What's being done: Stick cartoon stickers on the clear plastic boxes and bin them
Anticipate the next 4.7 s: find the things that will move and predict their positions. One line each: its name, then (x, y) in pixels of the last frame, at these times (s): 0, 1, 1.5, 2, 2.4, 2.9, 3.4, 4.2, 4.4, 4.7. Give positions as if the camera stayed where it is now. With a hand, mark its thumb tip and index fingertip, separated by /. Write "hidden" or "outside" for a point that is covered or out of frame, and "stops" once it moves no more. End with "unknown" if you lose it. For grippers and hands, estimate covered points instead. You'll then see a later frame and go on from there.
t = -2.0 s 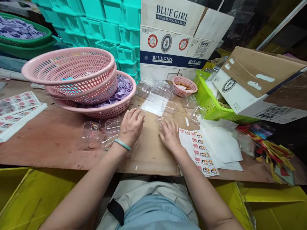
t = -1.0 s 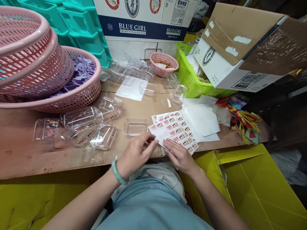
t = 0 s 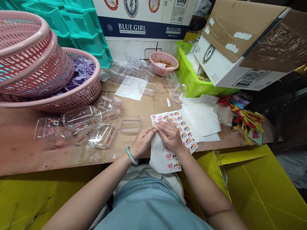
clear plastic box: (130, 125) (130, 125) (130, 125) (130, 125) (130, 124) (132, 134) (129, 140) (122, 141) stops
cartoon sticker sheet: (164, 153) (166, 154) (173, 136) (176, 127) stops
cartoon sticker: hidden hidden (198, 108) (156, 132) (169, 120) (143, 134) (135, 139) (129, 139) stops
left hand: (158, 129)/(163, 133) (164, 130)/(170, 131) (163, 124)/(166, 122) (152, 128)/(155, 128) (130, 118)/(132, 112) (131, 141)/(131, 133) (134, 145)/(135, 130) stops
right hand: (158, 129)/(152, 125) (166, 126)/(163, 123) (204, 105)/(200, 103) (156, 139)/(160, 122) (167, 118)/(169, 119) (143, 130)/(146, 131) (133, 134)/(139, 138) (124, 136)/(134, 140) (124, 136)/(135, 139) (125, 136)/(136, 140)

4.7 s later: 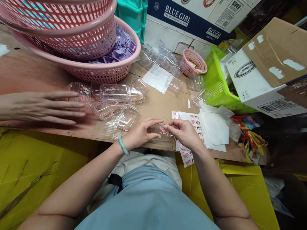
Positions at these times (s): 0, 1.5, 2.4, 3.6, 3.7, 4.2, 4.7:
clear plastic box: (159, 130) (163, 128) (183, 139) hidden hidden hidden hidden
row of clear plastic boxes: hidden hidden hidden (198, 200) (198, 200) (198, 200) (194, 192)
left hand: (162, 136)/(165, 122) (162, 131)/(160, 122) (179, 150)/(199, 146) (235, 220)/(234, 213) (232, 213)/(230, 206) unknown
right hand: (163, 126)/(167, 132) (174, 126)/(171, 120) (185, 143)/(186, 132) outside/(208, 227) outside/(210, 229) unknown

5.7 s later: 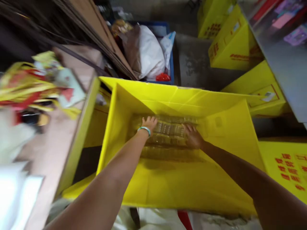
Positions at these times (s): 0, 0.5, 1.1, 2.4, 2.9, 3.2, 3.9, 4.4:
row of clear plastic boxes: (168, 130) outside hidden hidden hidden hidden hidden hidden

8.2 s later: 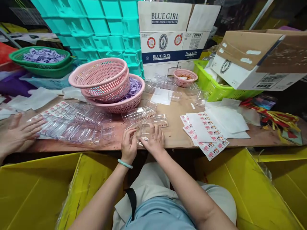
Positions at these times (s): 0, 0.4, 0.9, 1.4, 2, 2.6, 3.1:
bunch of stickered clear boxes: (141, 118) (141, 118) (141, 118) (143, 114) (139, 117) (141, 111) (152, 120)
clear box with cartoon sticker: (145, 131) (152, 134) (179, 111) (168, 114) (165, 114) (159, 96) (162, 105)
left hand: (135, 136)/(137, 131) (147, 135)/(145, 128) (137, 125)/(127, 111) (141, 118)/(130, 110) (136, 125)/(127, 120) (137, 115)/(129, 113) (146, 121)/(142, 120)
right hand: (144, 136)/(151, 125) (153, 151)/(152, 143) (172, 115)/(171, 115) (157, 125)/(161, 115) (153, 126)/(160, 117) (159, 95)/(156, 95) (159, 108)/(159, 106)

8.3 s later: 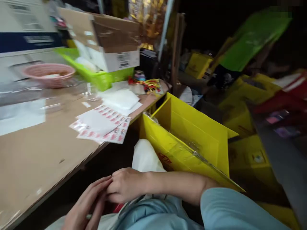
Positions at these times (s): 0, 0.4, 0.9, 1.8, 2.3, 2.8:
left hand: (118, 185)/(123, 172) (175, 145)/(178, 141) (169, 137)/(171, 133) unknown
right hand: (104, 200)/(109, 196) (173, 147)/(171, 147) (175, 135)/(174, 135) (172, 156)/(171, 149) (165, 162)/(165, 151) (166, 161)/(166, 151)

